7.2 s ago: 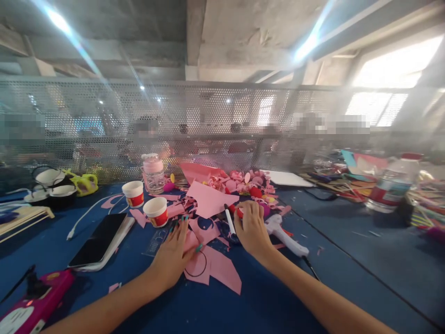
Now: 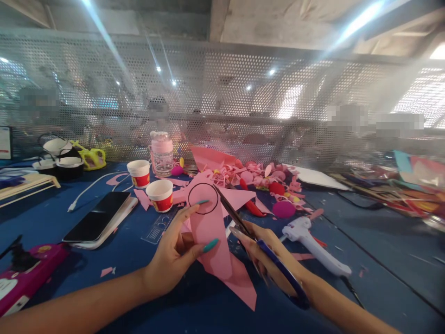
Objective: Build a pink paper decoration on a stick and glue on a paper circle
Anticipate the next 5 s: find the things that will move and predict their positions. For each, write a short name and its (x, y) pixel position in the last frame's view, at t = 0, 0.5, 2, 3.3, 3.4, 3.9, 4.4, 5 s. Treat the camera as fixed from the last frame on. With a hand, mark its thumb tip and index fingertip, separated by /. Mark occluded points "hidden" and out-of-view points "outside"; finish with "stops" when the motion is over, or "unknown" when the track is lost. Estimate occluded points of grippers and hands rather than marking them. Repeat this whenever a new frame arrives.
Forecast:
pink paper with a drawn circle: (209, 227) (208, 227) (218, 248) (218, 247) (218, 246) (221, 251) (220, 249) (215, 240)
large blue-handled scissors: (253, 235) (251, 238) hidden (256, 244) stops
left hand: (207, 244)/(198, 202) (206, 245)/(199, 208) (213, 269)/(208, 215) (213, 270)/(207, 222) (213, 271)/(207, 222) (216, 273)/(211, 222) (215, 271)/(209, 222) (207, 258)/(208, 220)

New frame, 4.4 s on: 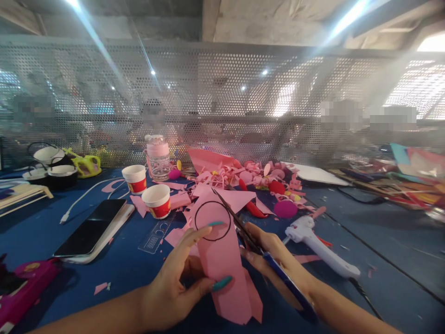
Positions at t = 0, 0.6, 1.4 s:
pink paper with a drawn circle: (221, 258) (215, 248) (212, 257)
left hand: (216, 283)/(208, 228) (208, 268)/(207, 227) (201, 254)/(206, 226)

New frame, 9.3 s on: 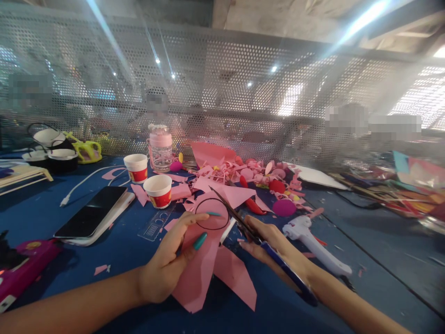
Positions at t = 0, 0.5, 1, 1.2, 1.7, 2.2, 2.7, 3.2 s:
pink paper with a drawn circle: (201, 250) (199, 249) (198, 250) (197, 251) (206, 232) (209, 234) (208, 234) (215, 221)
left hand: (199, 239)/(208, 217) (198, 238)/(208, 217) (196, 237)/(206, 217) (197, 237)/(207, 216) (197, 230)/(192, 197) (196, 233)/(189, 198) (195, 234)/(191, 200) (204, 229)/(195, 199)

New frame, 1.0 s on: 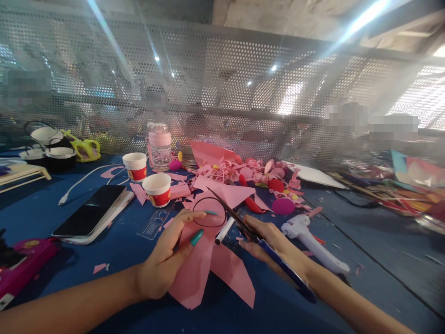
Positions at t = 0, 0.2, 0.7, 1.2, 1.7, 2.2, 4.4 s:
pink paper with a drawn circle: (197, 249) (196, 249) (205, 230) (208, 232) (207, 233) (214, 220) (203, 247)
left hand: (195, 235)/(205, 215) (196, 235)/(206, 214) (197, 228)/(191, 196) (195, 232)/(188, 196) (194, 232)/(190, 198) (203, 227)/(194, 197) (207, 248)/(208, 210)
right hand: (245, 239)/(252, 243) (244, 237)/(253, 243) (241, 231)/(245, 234) (241, 230)/(245, 234) (240, 230)/(248, 237) (244, 226)/(245, 236) (245, 230)/(253, 237)

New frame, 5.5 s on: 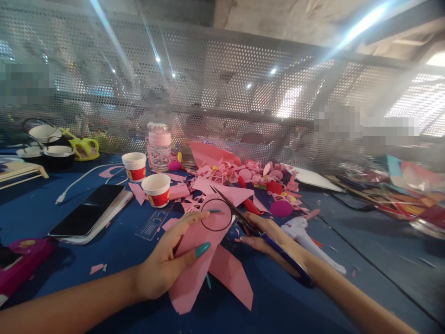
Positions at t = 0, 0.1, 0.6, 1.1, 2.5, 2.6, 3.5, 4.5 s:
pink paper with a drawn circle: (200, 252) (199, 252) (198, 250) (197, 249) (195, 246) (195, 246) (197, 225) (166, 243)
large blue-handled scissors: (257, 231) (257, 231) (257, 232) (257, 232) (257, 232) (257, 232) (255, 230) (249, 251)
left hand: (204, 246)/(206, 210) (205, 245)/(207, 210) (204, 243)/(206, 208) (201, 241)/(205, 213) (199, 238)/(204, 211) (199, 238)/(204, 212) (221, 274)/(220, 262) (202, 226)/(216, 251)
right hand: (240, 235)/(247, 235) (239, 235)/(247, 234) (241, 236)/(246, 235) (241, 237)/(248, 235) (242, 239)/(249, 237) (241, 239)/(249, 238) (240, 230)/(246, 249) (227, 248)/(234, 249)

